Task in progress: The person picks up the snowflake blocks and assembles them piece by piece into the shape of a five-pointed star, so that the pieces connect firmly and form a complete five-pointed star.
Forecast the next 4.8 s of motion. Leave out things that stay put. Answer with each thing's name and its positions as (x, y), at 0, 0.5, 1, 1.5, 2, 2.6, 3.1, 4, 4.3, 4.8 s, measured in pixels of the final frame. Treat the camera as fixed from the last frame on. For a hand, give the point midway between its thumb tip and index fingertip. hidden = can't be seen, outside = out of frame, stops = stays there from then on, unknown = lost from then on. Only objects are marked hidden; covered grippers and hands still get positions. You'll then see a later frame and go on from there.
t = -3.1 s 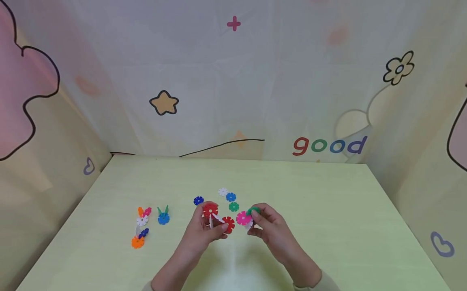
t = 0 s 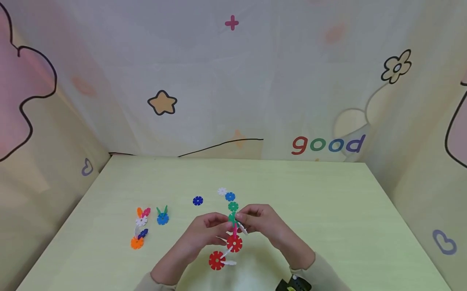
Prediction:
red and white snowflake block assembly: (226, 253) (225, 255) (221, 253) (212, 251) (212, 251) (212, 248) (214, 246) (216, 242) stops
pink, green and white snowflake block assembly: (236, 225) (233, 225) (229, 224) (215, 221) (215, 221) (213, 218) (216, 217) stops
green snowflake block: (233, 206) (233, 206) (233, 206) (233, 206) (233, 206) (233, 206) (239, 211) (239, 222) stops
left hand: (235, 216) (233, 219) (229, 217) (217, 215) (216, 215) (214, 212) (217, 209) (217, 205) stops
right hand: (238, 212) (234, 214) (231, 212) (237, 188) (236, 197) (235, 202) (242, 204) (244, 214) (241, 217) (240, 215)

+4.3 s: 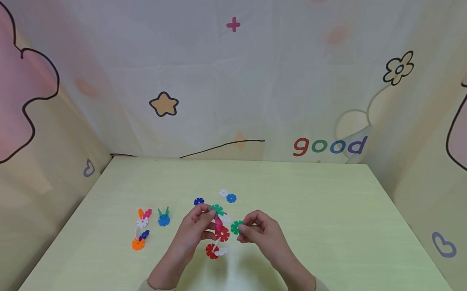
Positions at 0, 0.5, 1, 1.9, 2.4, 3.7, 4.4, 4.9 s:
red and white snowflake block assembly: (218, 244) (219, 245) (225, 246) (229, 248) (230, 248) (232, 245) (230, 236) (227, 237)
pink, green and white snowflake block assembly: (220, 217) (220, 218) (221, 221) (224, 223) (224, 224) (225, 221) (227, 210) (225, 210)
green snowflake block: (238, 228) (238, 226) (239, 225) (240, 227) (240, 228) (239, 221) (243, 213) (240, 216)
left hand: (220, 207) (221, 208) (229, 210) (233, 213) (234, 215) (235, 211) (233, 202) (232, 204)

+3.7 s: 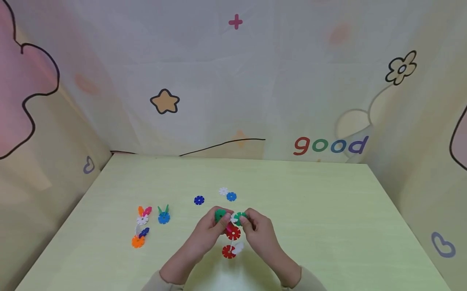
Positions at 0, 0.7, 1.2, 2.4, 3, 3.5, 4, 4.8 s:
red and white snowflake block assembly: (232, 243) (230, 235) (227, 235) (206, 255) (197, 262) (162, 259) (142, 257) (174, 250)
pink, green and white snowflake block assembly: (225, 219) (228, 208) (226, 208) (190, 230) (184, 234) (146, 231) (122, 232) (160, 223)
green snowflake block: (240, 219) (244, 212) (240, 215) (208, 226) (203, 231) (168, 226) (145, 225) (180, 219)
blue and green snowflake block assembly: (164, 215) (164, 215) (164, 215) (164, 215) (164, 215) (164, 215) (164, 213) (213, 208)
left hand: (235, 209) (233, 201) (233, 202) (210, 220) (204, 224) (171, 219) (151, 219) (182, 213)
right hand: (241, 216) (244, 210) (241, 214) (222, 214) (200, 214) (183, 210) (174, 213) (220, 210)

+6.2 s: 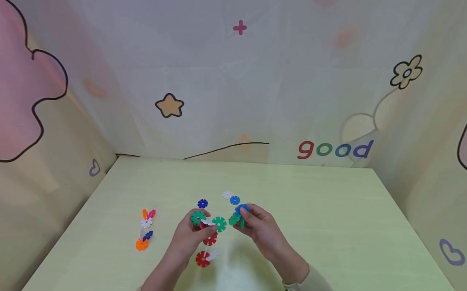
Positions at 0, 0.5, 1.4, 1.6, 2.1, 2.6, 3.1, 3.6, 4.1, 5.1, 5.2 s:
red and white snowflake block assembly: (207, 250) (211, 246) (213, 248) (211, 249) (212, 243) (221, 240) (229, 244) (230, 256) (228, 261) (229, 256) (228, 257)
pink, green and white snowflake block assembly: (201, 221) (205, 220) (209, 221) (207, 221) (202, 216) (206, 216) (212, 226) (211, 246) (209, 251) (212, 247) (211, 246)
green snowflake block: (219, 224) (223, 222) (226, 224) (224, 224) (220, 217) (224, 213) (226, 218) (219, 231) stops
blue and green snowflake block assembly: (240, 215) (239, 215) (241, 216) (240, 217) (235, 207) (237, 200) (236, 202) (223, 213) (223, 217) (227, 215) (226, 213)
left hand: (218, 215) (222, 216) (225, 216) (225, 216) (219, 211) (222, 207) (223, 210) (222, 207) (224, 218) (223, 224) (223, 222)
right hand: (240, 206) (238, 205) (236, 210) (235, 209) (237, 202) (234, 214) (235, 214) (228, 224) (227, 212) stops

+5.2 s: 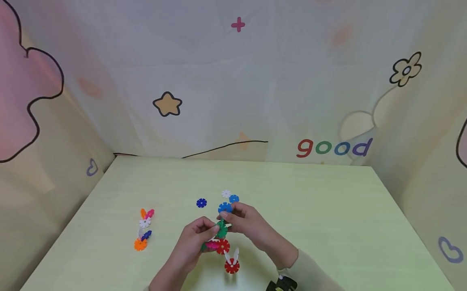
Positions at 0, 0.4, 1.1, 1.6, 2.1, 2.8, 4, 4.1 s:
red and white snowflake block assembly: (228, 256) (222, 255) (216, 252) (220, 251) (223, 251) (225, 251) (234, 251) (234, 252)
pink, green and white snowflake block assembly: (210, 246) (202, 245) (195, 243) (197, 244) (200, 244) (204, 242) (210, 245) (210, 245)
green snowflake block: (220, 232) (212, 229) (205, 227) (207, 227) (210, 227) (213, 226) (218, 229) (218, 229)
blue and green snowflake block assembly: (225, 213) (215, 211) (205, 209) (206, 209) (211, 210) (215, 208) (217, 211) (217, 211)
light blue snowflake block: (233, 199) (233, 199) (233, 199) (234, 198) (237, 198) (237, 222) stops
left hand: (222, 221) (215, 220) (208, 216) (208, 215) (211, 214) (217, 206) (222, 208) (222, 207)
right hand: (224, 211) (234, 190) (238, 192) (236, 195) (239, 195) (240, 214) stops

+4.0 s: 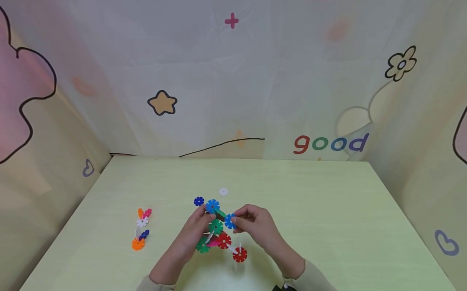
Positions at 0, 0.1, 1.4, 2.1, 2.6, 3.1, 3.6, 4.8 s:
red and white snowflake block assembly: (232, 248) (232, 249) (232, 251) (238, 249) (240, 246) (241, 246) (238, 244) (240, 242)
pink, green and white snowflake block assembly: (208, 243) (208, 243) (209, 244) (215, 245) (217, 243) (218, 245) (216, 240) (218, 240)
left hand: (219, 206) (219, 205) (228, 206) (229, 204) stops

